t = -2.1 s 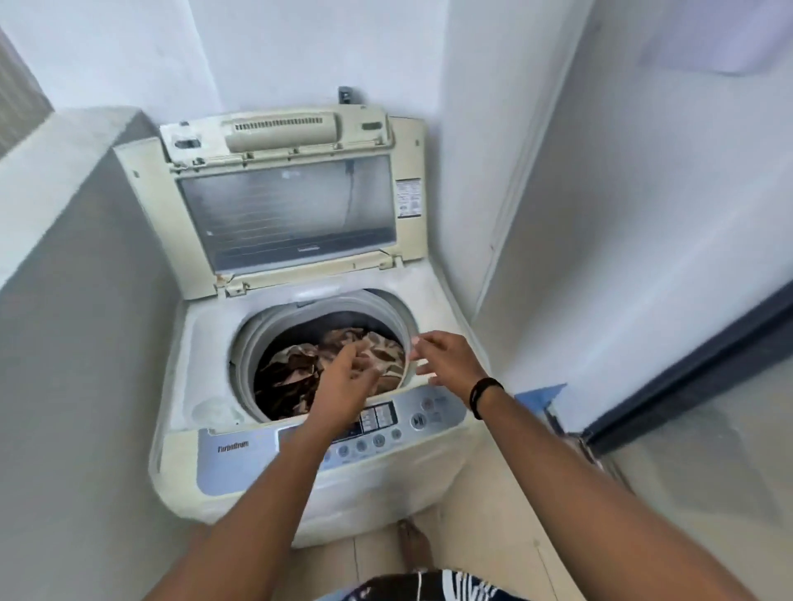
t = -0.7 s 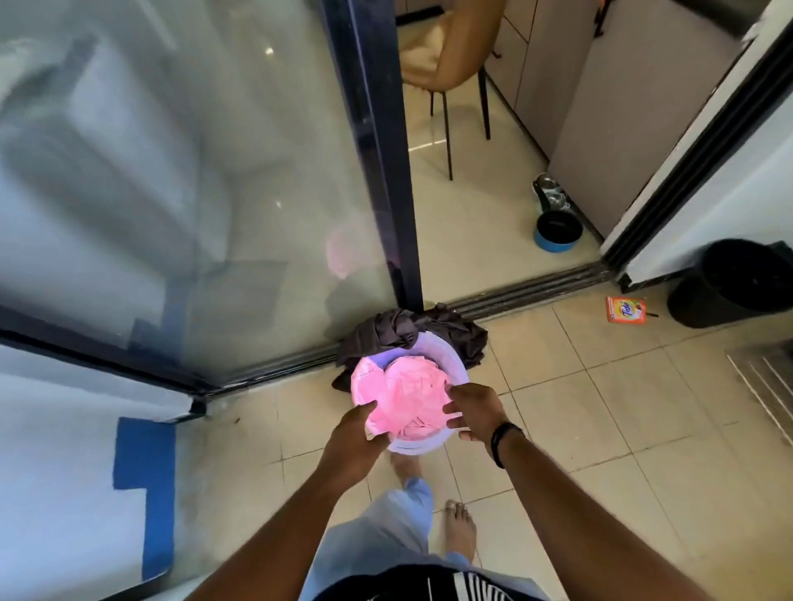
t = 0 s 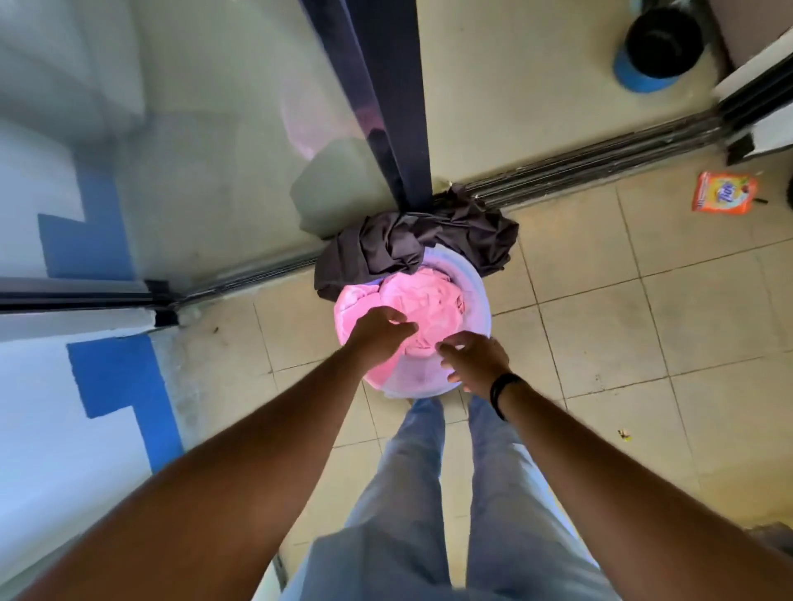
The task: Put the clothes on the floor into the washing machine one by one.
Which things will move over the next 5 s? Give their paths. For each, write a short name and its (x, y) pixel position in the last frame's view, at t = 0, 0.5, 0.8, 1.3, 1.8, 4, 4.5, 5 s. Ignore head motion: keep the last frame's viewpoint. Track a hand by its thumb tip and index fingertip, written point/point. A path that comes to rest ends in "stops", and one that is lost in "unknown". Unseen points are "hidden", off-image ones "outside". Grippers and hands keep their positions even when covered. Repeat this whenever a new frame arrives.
dark brown cloth: (409, 238) (413, 239) (417, 237) (410, 252) (344, 290) (203, 257) (323, 244) outside
left hand: (415, 328)/(404, 324) (373, 264)/(382, 273) (360, 268)/(371, 262) (316, 237)/(327, 256) (62, 247)/(135, 308) unknown
right hand: (432, 343)/(436, 347) (470, 347)/(473, 350) (470, 360)/(474, 363) (425, 364)/(441, 353) (301, 361)/(346, 228) unknown

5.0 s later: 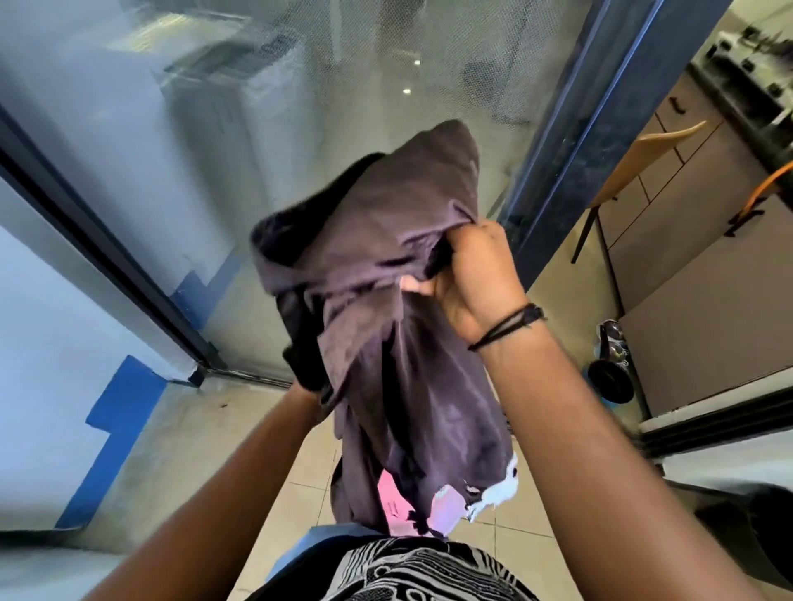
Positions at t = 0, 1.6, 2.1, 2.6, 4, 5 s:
dark brown cloth: (390, 304) hidden hidden hidden outside outside

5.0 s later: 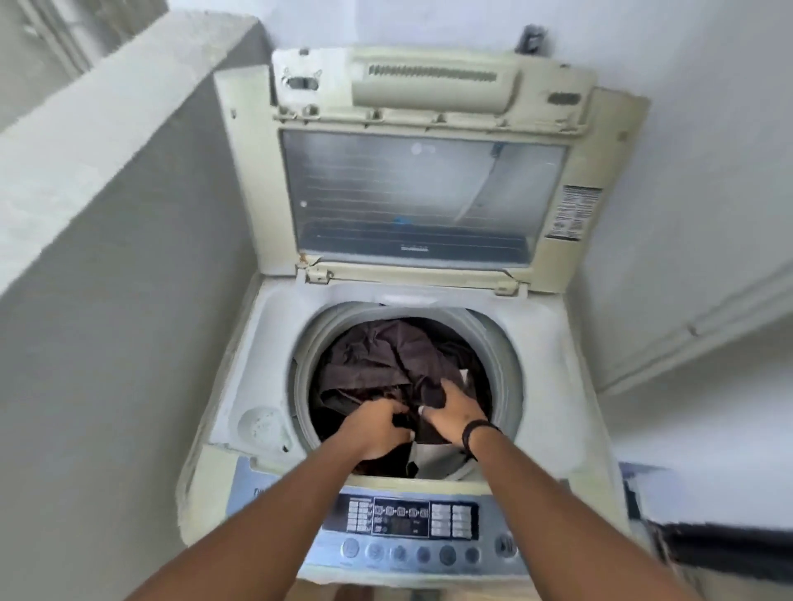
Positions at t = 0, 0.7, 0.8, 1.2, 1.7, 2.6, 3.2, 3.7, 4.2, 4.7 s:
dark brown cloth: (390, 369) (450, 565) (450, 565) hidden hidden hidden hidden hidden hidden hidden
left hand: (412, 434)/(410, 408) outside outside outside outside outside outside unknown
right hand: (417, 410)/(434, 381) outside outside outside outside outside outside outside outside unknown

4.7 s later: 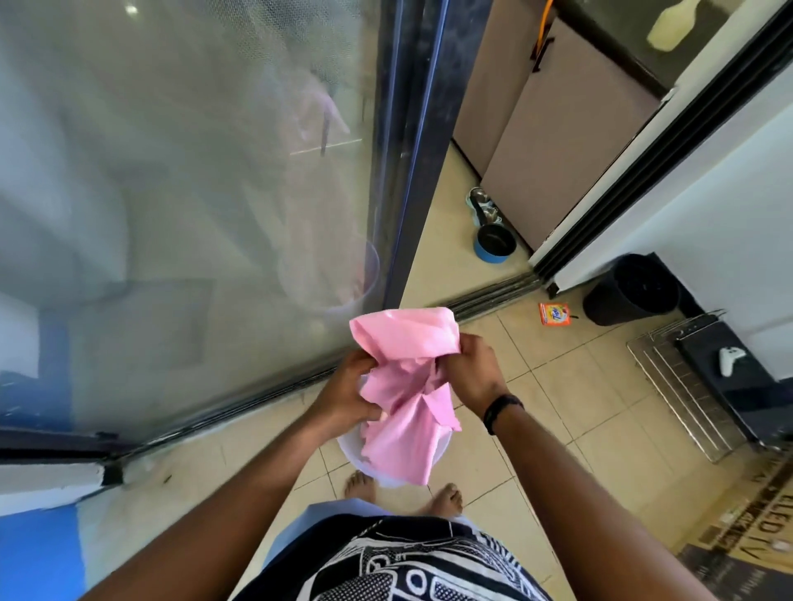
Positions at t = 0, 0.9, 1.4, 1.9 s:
pink curtain: (406, 390) (395, 402) (429, 339) (401, 369)
left hand: (385, 421)/(392, 372) (411, 333)/(417, 336) (425, 279)/(423, 262) (398, 343)/(406, 346)
right hand: (451, 368)/(435, 372) (440, 439)/(444, 390) (441, 420)/(439, 419) (433, 323)/(430, 319)

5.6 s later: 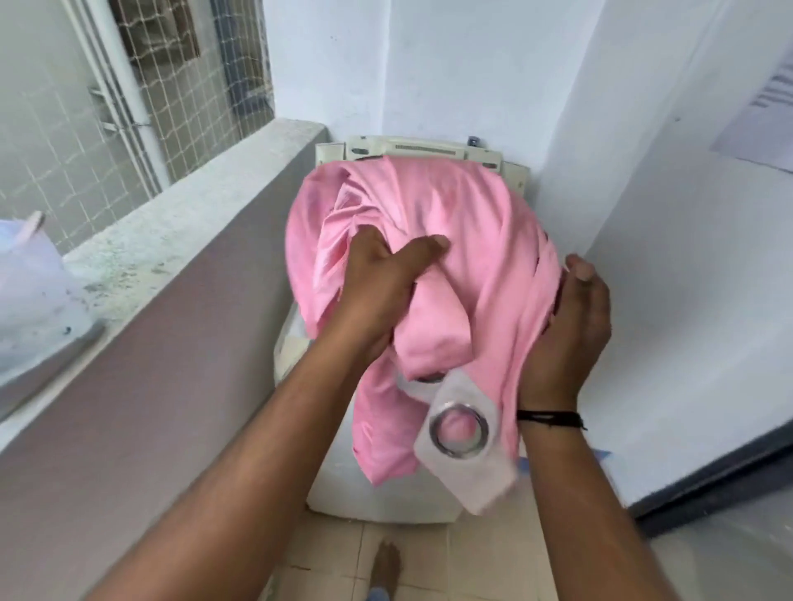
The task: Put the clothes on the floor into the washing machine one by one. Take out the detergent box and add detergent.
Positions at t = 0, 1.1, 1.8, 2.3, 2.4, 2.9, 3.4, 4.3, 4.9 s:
pink curtain: (428, 285) (457, 171) (404, 295) (400, 302) (400, 303) (411, 324) stops
left hand: (443, 238)/(400, 253) (442, 155)/(437, 145) (396, 322)/(391, 333) (370, 328)/(366, 299) (373, 339)/(369, 309) (384, 340)/(376, 335) (386, 362)/(389, 359) (401, 269)/(402, 281) (403, 270)/(405, 287)
right hand: (585, 271)/(566, 262) (412, 273)/(417, 280) (442, 293)/(441, 282) (402, 331)/(404, 322) (407, 319)/(413, 309) (384, 345)/(393, 320) (402, 335)/(404, 314) (414, 285)/(427, 285) (423, 270)/(426, 282)

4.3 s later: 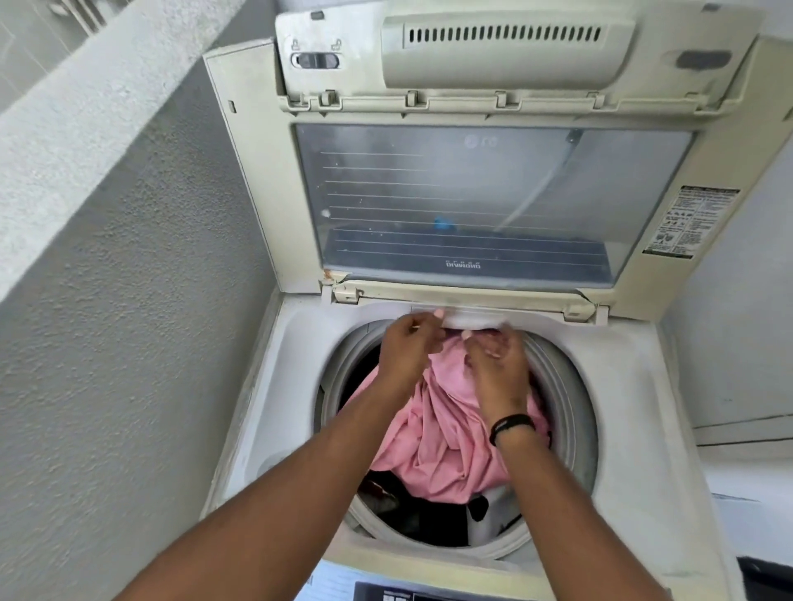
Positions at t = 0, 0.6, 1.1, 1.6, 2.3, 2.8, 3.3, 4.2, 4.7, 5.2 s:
washing machine detergent drawer: (461, 318) (457, 314) (457, 320) (456, 334) (452, 379) (452, 379) (452, 379) (452, 379) (452, 379) hidden
translucent plastic detergent box: hidden hidden hidden hidden outside outside outside outside outside (340, 389)
left hand: (440, 310)/(443, 327) (445, 300)/(450, 317) (442, 308)/(443, 326) (439, 342)/(442, 352) (230, 452)/(208, 433) unknown
right hand: (466, 336)/(492, 325) (484, 303)/(489, 309) (477, 312)/(480, 316) (476, 350)/(473, 353) (258, 392)/(239, 413) unknown

